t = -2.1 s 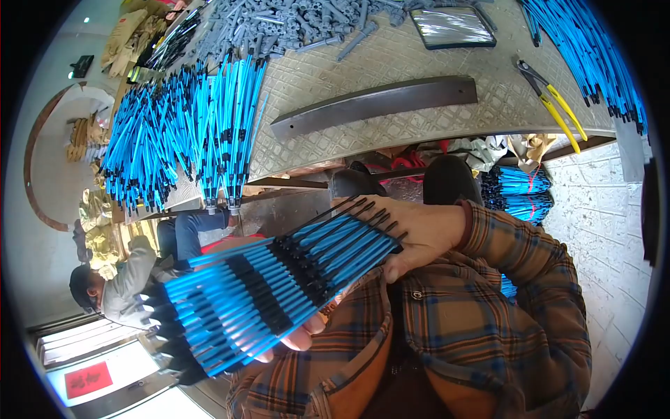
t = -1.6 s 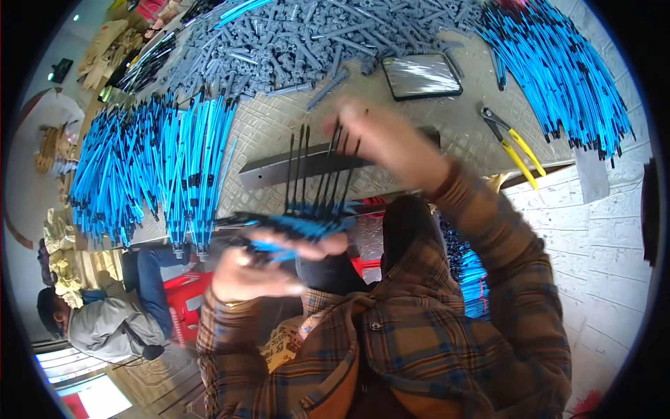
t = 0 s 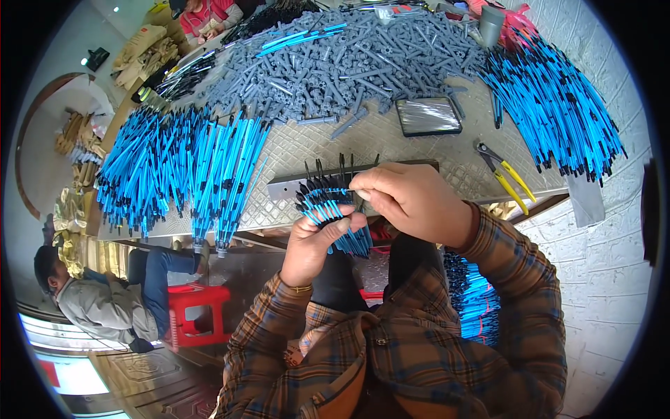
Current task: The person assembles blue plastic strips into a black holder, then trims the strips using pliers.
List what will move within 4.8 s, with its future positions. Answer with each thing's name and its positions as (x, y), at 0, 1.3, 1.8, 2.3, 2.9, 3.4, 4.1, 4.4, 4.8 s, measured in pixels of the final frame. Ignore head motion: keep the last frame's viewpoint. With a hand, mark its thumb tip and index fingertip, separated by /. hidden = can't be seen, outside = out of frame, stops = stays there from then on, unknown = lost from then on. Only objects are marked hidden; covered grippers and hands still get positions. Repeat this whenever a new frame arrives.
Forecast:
thin metal wire: (341, 191) (329, 200) (331, 203) (324, 209) (319, 202) (327, 203) (333, 204) stops
right hand: (372, 196)/(360, 184) (365, 205)/(335, 192) (364, 209)/(338, 197) (364, 220)/(338, 202) (361, 206)/(347, 184) (372, 205)/(367, 193) (381, 194)/(373, 186) stops

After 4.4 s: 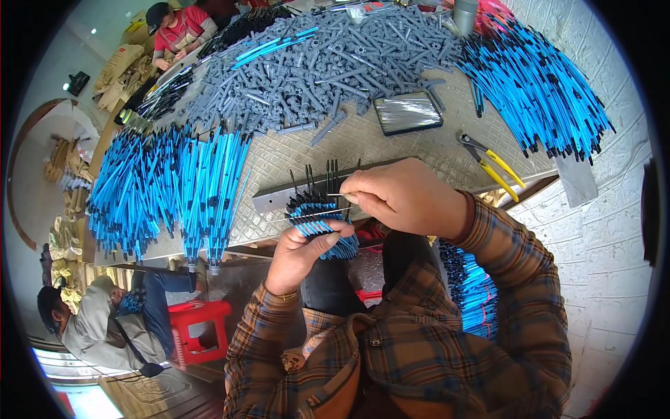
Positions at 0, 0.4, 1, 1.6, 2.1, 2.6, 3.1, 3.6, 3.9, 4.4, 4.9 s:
bundle of blue and black ribs: (319, 220) (320, 221) (322, 220) (325, 225) (321, 228) (323, 231) (320, 232) (319, 231) (319, 234) (331, 236) (332, 228)
thin metal wire: (319, 214) (321, 216) (321, 225) (320, 231) (319, 237) (324, 240) (326, 243) (313, 229) (317, 235) hidden hidden
thin metal wire: (337, 195) (338, 195) (328, 202) (323, 208) (313, 207) (310, 210) (308, 213) (305, 216) stops
right hand: (362, 200)/(352, 192) (363, 201)/(355, 194) (348, 210)/(333, 196) (340, 214)/(325, 201) (334, 214)/(317, 202) (336, 217)/(314, 209) (331, 218)/(317, 213) (332, 213)/(310, 209) (325, 219)/(310, 213) (301, 219)/(308, 209) (303, 209)/(313, 203)

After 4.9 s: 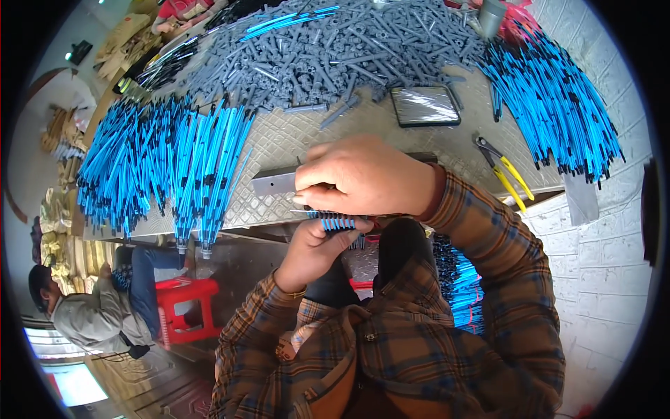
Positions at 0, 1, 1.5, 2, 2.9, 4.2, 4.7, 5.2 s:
bundle of blue and black ribs: (335, 222) (322, 215) (329, 213) (329, 212) (328, 211) (310, 209) (314, 210) (319, 219)
thin metal wire: hidden (322, 221) (325, 220) (324, 220) (322, 221) (306, 218) (308, 219) (320, 255)
thin metal wire: (304, 211) (319, 202) (326, 192) (327, 191) (329, 190) (303, 187) (305, 191) (314, 202)
thin metal wire: hidden (410, 100) (398, 135) (382, 150) (359, 146) (317, 152) (305, 154) (303, 186)
left hand: (353, 236)/(366, 224) (342, 239)/(353, 233) (346, 237)/(358, 225) unknown
right hand: (307, 200)/(317, 193) (418, 101)/(419, 99) (406, 133)/(406, 126) (403, 157)/(397, 151) (380, 153)/(373, 148) (326, 154)/(324, 150) (315, 155)/(315, 150) (350, 180)/(328, 168)

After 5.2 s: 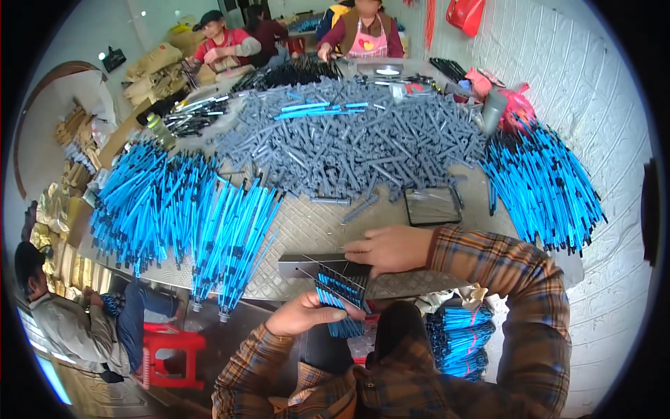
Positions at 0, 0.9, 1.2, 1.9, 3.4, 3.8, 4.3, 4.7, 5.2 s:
bundle of blue and black ribs: (340, 297) (351, 376) (357, 353) (336, 333) (343, 333) (332, 345) stops
thin metal wire: (343, 327) (360, 381) (343, 352) (331, 296) (337, 299) (322, 313) (330, 303) stops
thin metal wire: (339, 283) (342, 368) (359, 335) hidden hidden hidden hidden hidden hidden
gray plastic notched cap: hidden hidden hidden hidden (321, 283) (328, 309) (309, 304) (303, 309) (301, 308)
left hand: (342, 318)/(356, 313) (359, 390)/(363, 380) (365, 365)/(363, 359) (310, 329)/(306, 315) (310, 275)/(313, 270) (314, 314)/(326, 303) (301, 305)/(313, 292) (293, 308)/(304, 295) (308, 322)/(312, 299)
right hand: (368, 266)/(350, 254) (367, 395)/(354, 381) (352, 387)/(340, 365) (326, 342)/(324, 342) (335, 339)/(333, 343) (321, 355)/(317, 352) (328, 346)/(323, 344) (328, 345)/(325, 343) (322, 345)/(321, 342)

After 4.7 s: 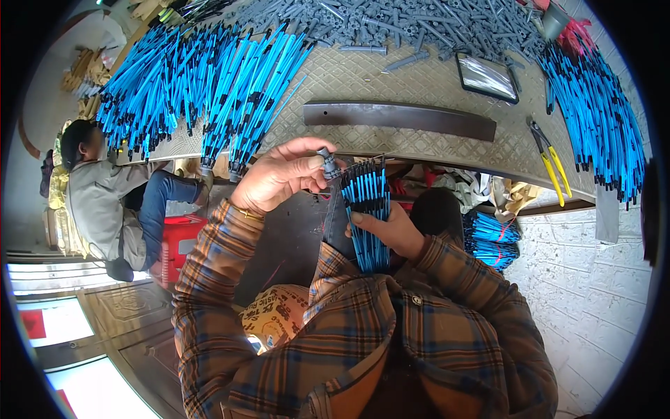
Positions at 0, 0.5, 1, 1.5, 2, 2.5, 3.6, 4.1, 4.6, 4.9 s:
gray plastic notched cap: (329, 163) (326, 161) (327, 160) (336, 164) (337, 161) (341, 173) (341, 176) (334, 172) (343, 163) (347, 165)
left hand: (317, 160)/(332, 148) (333, 179)/(342, 151) (335, 180)/(334, 155) (333, 184)/(337, 153) (342, 182)/(342, 151) (343, 194)/(352, 161) (341, 191)/(348, 166) (343, 196)/(345, 170) (347, 183)/(350, 157) (351, 189)/(354, 164)
right hand: (354, 218)/(351, 216) (348, 218)/(347, 216) (349, 221)/(347, 215) (358, 210)/(349, 222) (356, 207)/(351, 223) (361, 209)/(347, 225) (359, 214)/(346, 234) (351, 215)/(347, 234) (374, 209)/(365, 196) (373, 214)/(367, 202)

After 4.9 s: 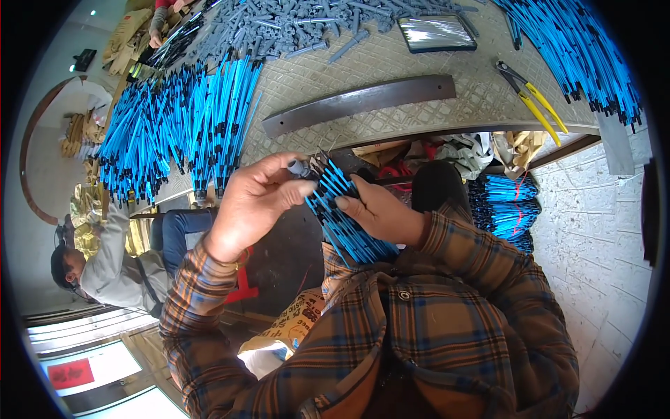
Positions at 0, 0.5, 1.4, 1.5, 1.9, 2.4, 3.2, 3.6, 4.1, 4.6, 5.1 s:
bundle of blue and black ribs: (343, 209) (363, 207) (357, 207) (359, 206) (359, 209) (361, 214) (364, 212) (364, 213) (363, 216) (357, 217) (355, 225)
thin metal wire: (319, 159) (341, 150) (338, 159) (337, 160) (337, 164) (340, 163) (344, 167) (344, 167) (346, 169) hidden hidden
gray plastic notched cap: (299, 168) (321, 163) (321, 169) (319, 170) (321, 171) (323, 172) (323, 177) (323, 179) (323, 181) (310, 179) (311, 196)
left hand: (307, 189)/(308, 164) (325, 182)/(336, 160) (330, 181)/(335, 155) (328, 181)/(333, 151) (339, 181)/(339, 162) (345, 173)/(345, 170) (343, 180)/(343, 174) (342, 182)/(342, 176) (344, 184)/(344, 175) (323, 182)/(336, 170) (341, 186)/(332, 187)
right hand: (339, 206)/(339, 195) (362, 198)/(357, 197) (356, 205)/(370, 205) (358, 202)/(371, 207) (358, 202)/(369, 212) (357, 209)/(371, 205) (366, 195)/(358, 175) (365, 199)/(356, 175) (364, 203)/(363, 193) (355, 202)/(358, 195) (358, 215)/(356, 205)

